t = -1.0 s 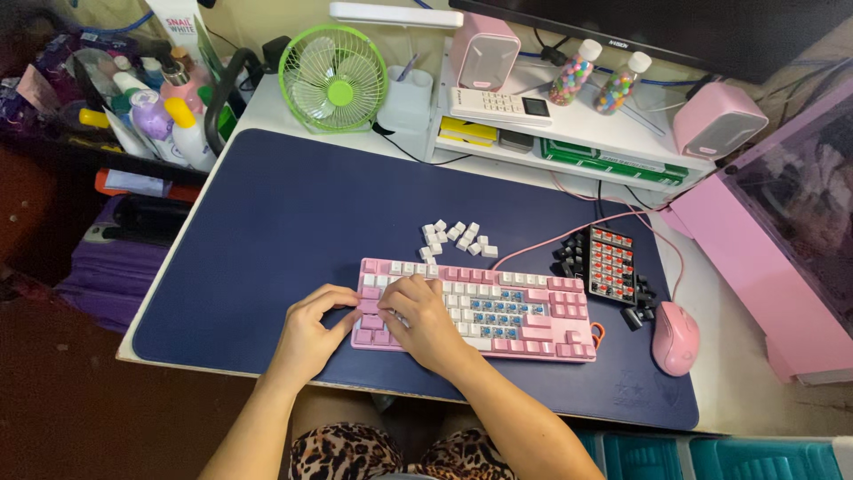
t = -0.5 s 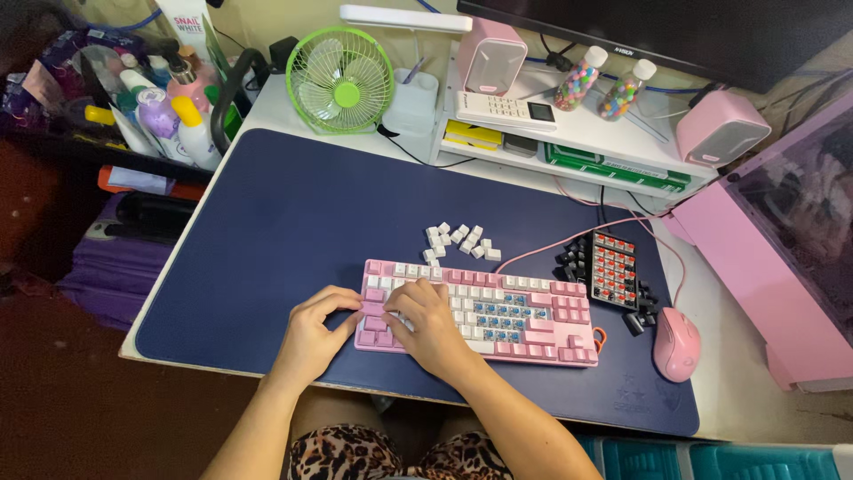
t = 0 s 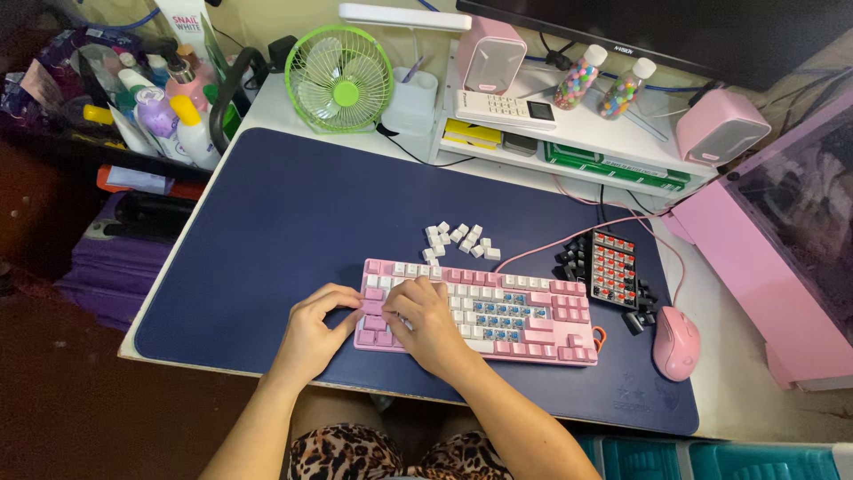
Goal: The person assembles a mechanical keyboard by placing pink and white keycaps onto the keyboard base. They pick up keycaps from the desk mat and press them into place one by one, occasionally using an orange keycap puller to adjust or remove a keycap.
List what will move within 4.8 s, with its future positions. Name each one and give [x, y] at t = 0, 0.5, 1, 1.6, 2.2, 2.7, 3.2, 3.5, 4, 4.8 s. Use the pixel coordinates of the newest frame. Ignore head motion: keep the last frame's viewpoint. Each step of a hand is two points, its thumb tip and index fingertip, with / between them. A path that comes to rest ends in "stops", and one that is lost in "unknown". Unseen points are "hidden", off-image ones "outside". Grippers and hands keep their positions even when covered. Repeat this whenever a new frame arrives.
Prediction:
long pink keycap: [372, 308] [373, 307] [476, 316] [572, 326] [564, 326] [552, 320] [435, 301] [382, 295] [374, 305] [371, 296]
left hand: [362, 314]/[359, 303] [363, 314]/[360, 305] [465, 324]/[466, 314] [533, 327]/[537, 323] [527, 342]/[529, 335] [538, 345]/[541, 318] [422, 313]/[425, 291] [369, 305]/[373, 289] [363, 313]/[361, 302] [359, 309]/[355, 298]
right hand: [386, 320]/[388, 316] [387, 322]/[390, 315] [479, 332]/[480, 309] [577, 339]/[576, 325] [571, 339]/[571, 321] [561, 335]/[566, 317] [442, 313]/[444, 296] [393, 309]/[393, 295] [385, 315]/[383, 309] [386, 312]/[383, 304]

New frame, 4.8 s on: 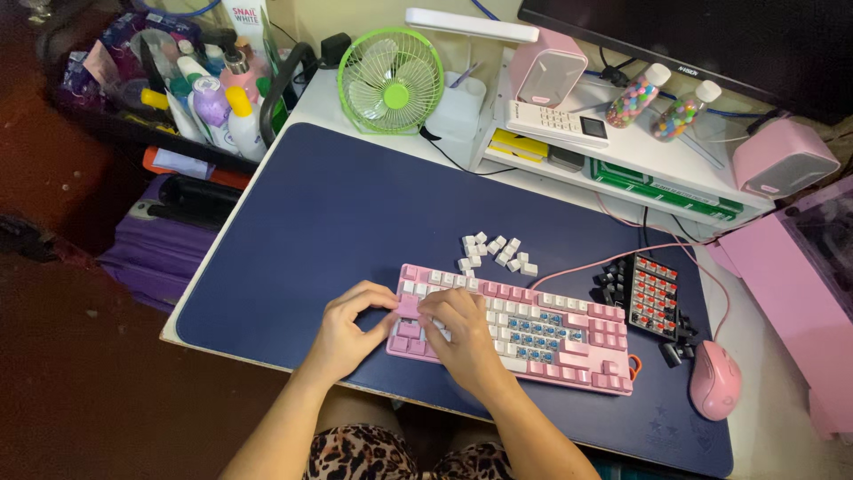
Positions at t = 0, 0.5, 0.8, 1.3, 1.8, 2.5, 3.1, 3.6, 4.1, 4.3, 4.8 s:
long pink keycap: [409, 305] [385, 305] [381, 309] stops
orange keycap puller: [634, 365] [634, 365] [634, 365] [634, 365] [638, 372] [639, 383] [644, 402] [647, 414] [653, 385] [605, 362] [448, 330]
left hand: [396, 317]/[394, 306] [373, 314]/[369, 306] [389, 320]/[390, 300] [588, 394]/[593, 379] [611, 411]/[618, 396] [602, 409]/[609, 393] [622, 434]/[631, 422] [629, 428]/[627, 426] [650, 403]/[644, 393] [591, 372]/[590, 361] [441, 334]/[445, 320]
right hand: [423, 323]/[422, 316] [422, 340]/[421, 326] [499, 320]/[502, 311] [663, 369]/[672, 360] [628, 386]/[630, 363] [635, 393]/[642, 377] [637, 408]/[648, 393] [647, 415]/[652, 411] [642, 393]/[652, 392] [605, 376]/[611, 356] [450, 325]/[458, 327]

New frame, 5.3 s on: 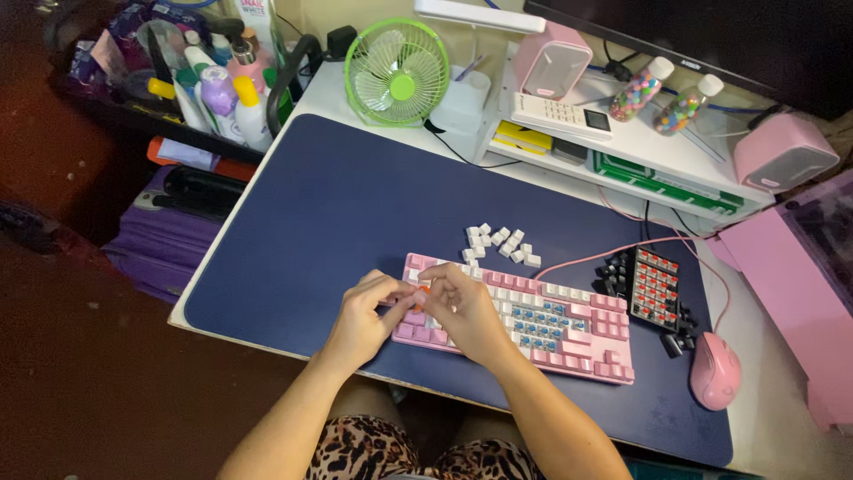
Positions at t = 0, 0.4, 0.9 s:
right hand: [418, 298]/[422, 286] [421, 321]/[417, 306] [422, 325]/[423, 316]

